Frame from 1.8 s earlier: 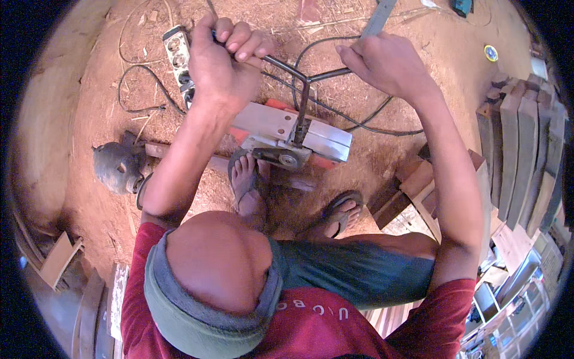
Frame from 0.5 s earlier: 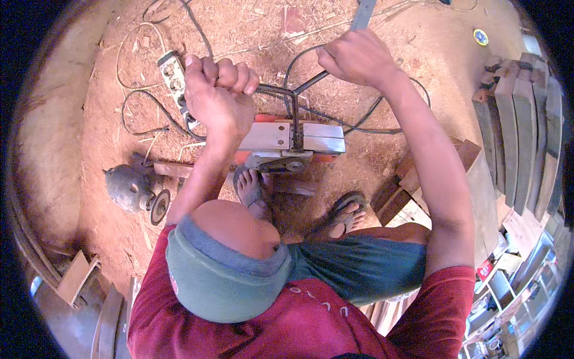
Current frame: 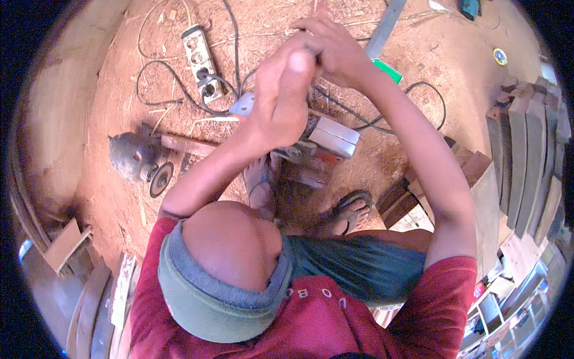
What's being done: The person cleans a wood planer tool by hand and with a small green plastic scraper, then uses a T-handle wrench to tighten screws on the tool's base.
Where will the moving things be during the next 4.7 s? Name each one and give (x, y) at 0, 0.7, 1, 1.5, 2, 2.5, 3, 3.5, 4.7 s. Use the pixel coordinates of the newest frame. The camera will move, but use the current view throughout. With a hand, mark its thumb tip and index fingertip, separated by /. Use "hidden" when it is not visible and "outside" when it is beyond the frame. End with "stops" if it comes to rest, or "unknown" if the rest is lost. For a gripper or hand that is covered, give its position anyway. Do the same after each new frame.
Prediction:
black Y-shaped socket wrench: (309, 76) (327, 71) (320, 65) (300, 65) (298, 63) (353, 62) (318, 64) (330, 65) (313, 65)
narrow reddish wooden stick: (215, 153) (235, 159) (228, 164) (196, 165) (188, 173) (178, 183) (167, 195) hidden hidden
left hand: (287, 53)/(318, 62) (230, 166)/(231, 147) (220, 167)/(225, 151) (236, 178)/(238, 166) (211, 166)/(206, 154) (302, 165)/(299, 143) (287, 127)/(279, 105) (294, 6)/(308, 8) (243, 19)/(262, 29)
right hand: (301, 51)/(293, 37) (322, 68)/(324, 59) (311, 68)/(317, 57) (289, 69)/(299, 62) (294, 71)/(299, 62) (337, 59)/(355, 61) (307, 65)/(326, 64) (328, 68)/(337, 68) (335, 67)/(349, 61)

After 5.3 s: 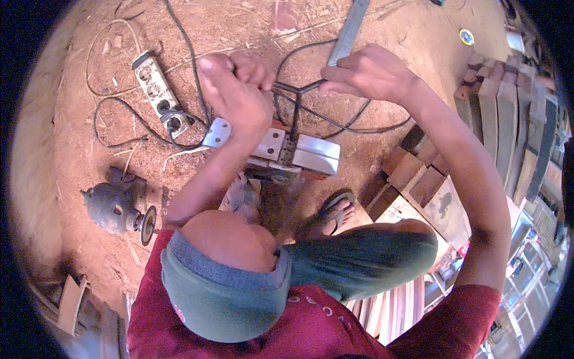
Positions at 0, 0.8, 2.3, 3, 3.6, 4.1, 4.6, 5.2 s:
black Y-shaped socket wrench: (299, 92) (307, 106) (299, 101) (295, 93) (287, 97) (315, 90) (398, 75) (393, 87)
left hand: (198, 53)/(227, 62) (192, 15)/(224, 27) (282, 13)/(295, 22) (252, 16)/(272, 36) (220, 111)/(272, 95) (290, 154)/(279, 125) (285, 178)/(285, 161) (288, 176)/(275, 163)
right hand: (328, 87)/(330, 73) (352, 75)/(344, 56) (324, 133)/(326, 132) (325, 125)/(342, 122) (320, 99)/(327, 84) (298, 109)/(296, 111) (389, 83)/(393, 79) (298, 137)/(285, 136)

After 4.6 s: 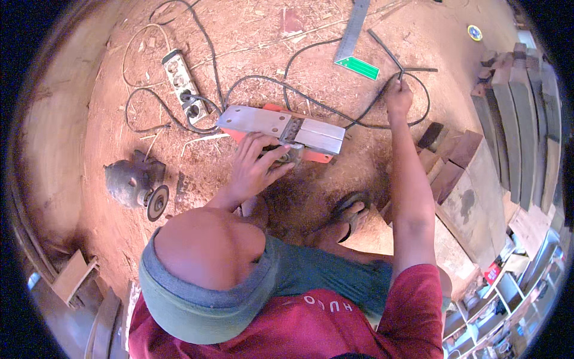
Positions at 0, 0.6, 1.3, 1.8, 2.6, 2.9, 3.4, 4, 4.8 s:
right hand: (395, 79)/(400, 76) (300, 126)/(288, 126) (298, 129)/(289, 129) (301, 135)/(287, 131) (305, 128)/(293, 124) (312, 119)/(300, 116) (310, 118)/(301, 115) (311, 119)/(303, 116) (302, 122)/(297, 119)

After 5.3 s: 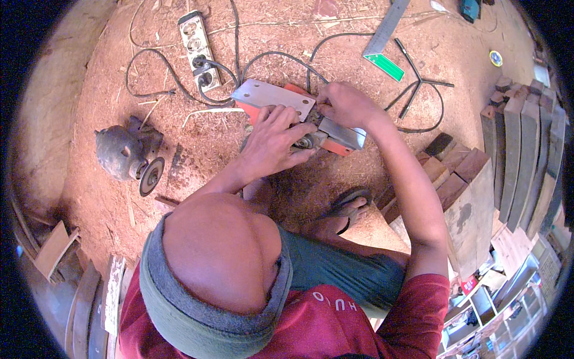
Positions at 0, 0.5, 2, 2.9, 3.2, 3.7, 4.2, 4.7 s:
orange and silver electric planer: (299, 116) (299, 115) (306, 115) (311, 117) (304, 117) (304, 117) (297, 115) (298, 115)
steel try square with green handle: (382, 33) (382, 33) (382, 33) (432, 72) (393, 89) (365, 71) (363, 66) (363, 66)
left hand: (309, 153)/(312, 129) (310, 153)/(311, 129) (308, 153)/(299, 136) (303, 152)/(301, 134) (294, 151)/(294, 132) (293, 150)/(302, 136) stops
right hand: (324, 109)/(323, 104) (324, 107)/(323, 104) (342, 73)/(347, 64) (454, 45)/(447, 45) (457, 77)/(434, 68) (407, 83)/(410, 80) (324, 103)/(318, 103) (326, 109)/(315, 105)

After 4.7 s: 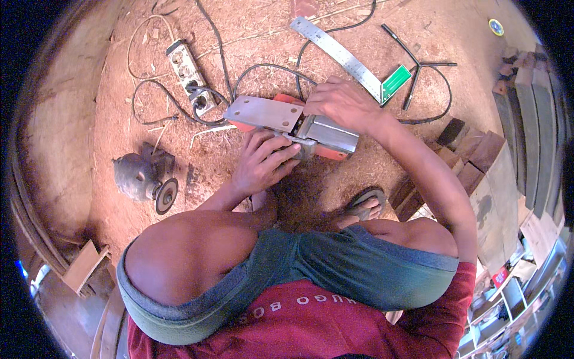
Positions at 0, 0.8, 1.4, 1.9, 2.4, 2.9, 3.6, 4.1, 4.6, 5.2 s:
steel try square with green handle: (351, 63) (351, 63) (351, 63) (351, 63) (351, 63) (351, 63) (351, 63) (353, 66) (360, 64) (311, 101)
right hand: (318, 113)/(308, 111) (311, 127)/(307, 126) (311, 124)/(310, 124) (311, 130)/(300, 127) (328, 95)/(322, 84) (305, 135)/(301, 131) (312, 116)/(311, 112) (376, 77)/(398, 57) (404, 70)/(411, 64) (376, 68)/(373, 72)

